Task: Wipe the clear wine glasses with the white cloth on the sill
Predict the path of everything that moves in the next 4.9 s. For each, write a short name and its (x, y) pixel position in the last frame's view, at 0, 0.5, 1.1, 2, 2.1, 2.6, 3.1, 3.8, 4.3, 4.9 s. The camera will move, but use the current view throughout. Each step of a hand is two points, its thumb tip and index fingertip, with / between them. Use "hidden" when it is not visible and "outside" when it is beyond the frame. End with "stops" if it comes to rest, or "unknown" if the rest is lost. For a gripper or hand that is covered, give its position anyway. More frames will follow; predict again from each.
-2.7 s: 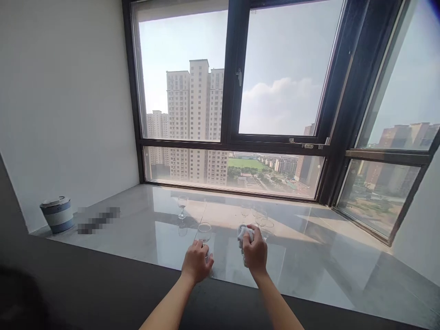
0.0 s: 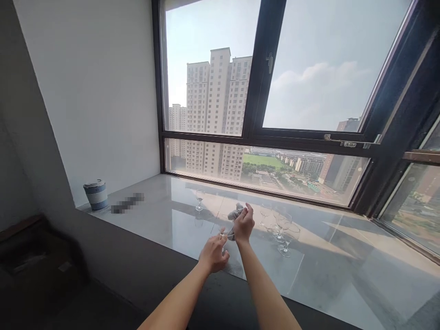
white cloth: (235, 218) (226, 230) (228, 241) (284, 263) (282, 264) (285, 262) (289, 262) stops
clear wine glass: (224, 237) (210, 231) (211, 228) (213, 224) (214, 222) (223, 224) (252, 221) (268, 220) stops
left hand: (225, 253)/(230, 237) (222, 247)/(217, 220) (218, 249)/(217, 221) (221, 244)/(221, 224) (221, 244)/(221, 224) (229, 246)/(230, 234) (262, 240)/(255, 226) (276, 238)/(268, 226) (275, 236)/(267, 226) (274, 236)/(269, 230)
right hand: (246, 208)/(245, 203) (236, 221)/(233, 218) (234, 227)/(232, 225) (287, 263)/(284, 250) (288, 262)/(285, 251) (291, 263)/(287, 253) (292, 263)/(288, 254) (293, 263)/(288, 255) stops

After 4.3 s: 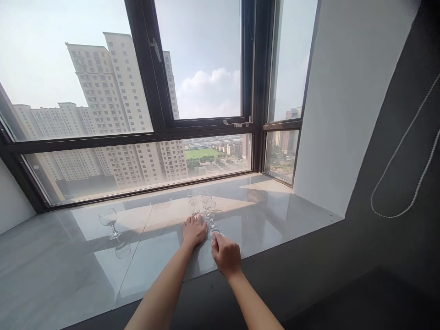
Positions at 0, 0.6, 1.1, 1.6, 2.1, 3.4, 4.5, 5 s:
clear wine glass: (111, 223) (111, 223) (111, 223) (111, 223) (111, 223) (129, 235) (139, 248) (138, 249)
left hand: (205, 222)/(200, 216) (204, 223)/(201, 218) (204, 228)/(203, 222) (203, 232)/(200, 224) (200, 232)/(198, 222) (136, 245)/(140, 241) (152, 266)/(154, 264) (151, 265)/(152, 263)

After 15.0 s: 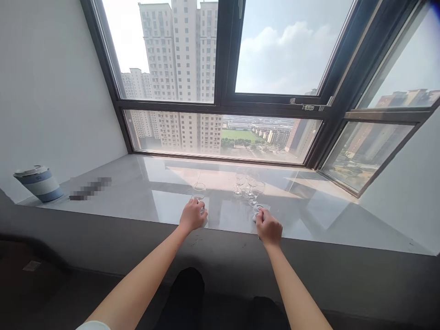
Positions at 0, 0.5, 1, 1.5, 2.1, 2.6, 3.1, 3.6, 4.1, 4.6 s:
white cloth: (257, 214) (257, 203) (193, 186) (193, 194) (194, 190) (200, 190) (210, 200) (205, 203) (209, 213) (257, 209)
clear wine glass: (199, 194) (199, 195) (196, 200) (196, 206) (197, 205) (197, 200) (184, 200) (189, 195) (189, 194) (198, 194)
left hand: (205, 209)/(205, 209) (206, 213)/(205, 211) (204, 214)/(205, 211) (205, 215)/(207, 207) (204, 215)/(207, 205) (206, 215)/(206, 205) (201, 211)/(200, 197) (200, 213)/(200, 194) (199, 212)/(200, 193) (200, 213)/(204, 199)
right hand: (262, 212)/(259, 210) (255, 208)/(261, 195) (197, 187)/(194, 178) (189, 186)/(192, 180) (186, 189)/(191, 189) (215, 176)/(206, 175) (223, 188)/(219, 188) (213, 193)/(210, 193) (220, 199)/(221, 195) (269, 206)/(273, 203)

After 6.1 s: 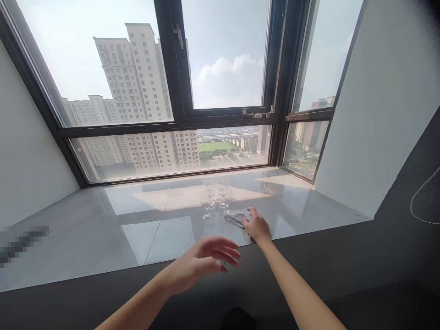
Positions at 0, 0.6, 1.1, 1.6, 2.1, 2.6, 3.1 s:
clear wine glass: (207, 204) (207, 204) (207, 204) (207, 204) (207, 203) (163, 208) (137, 201)

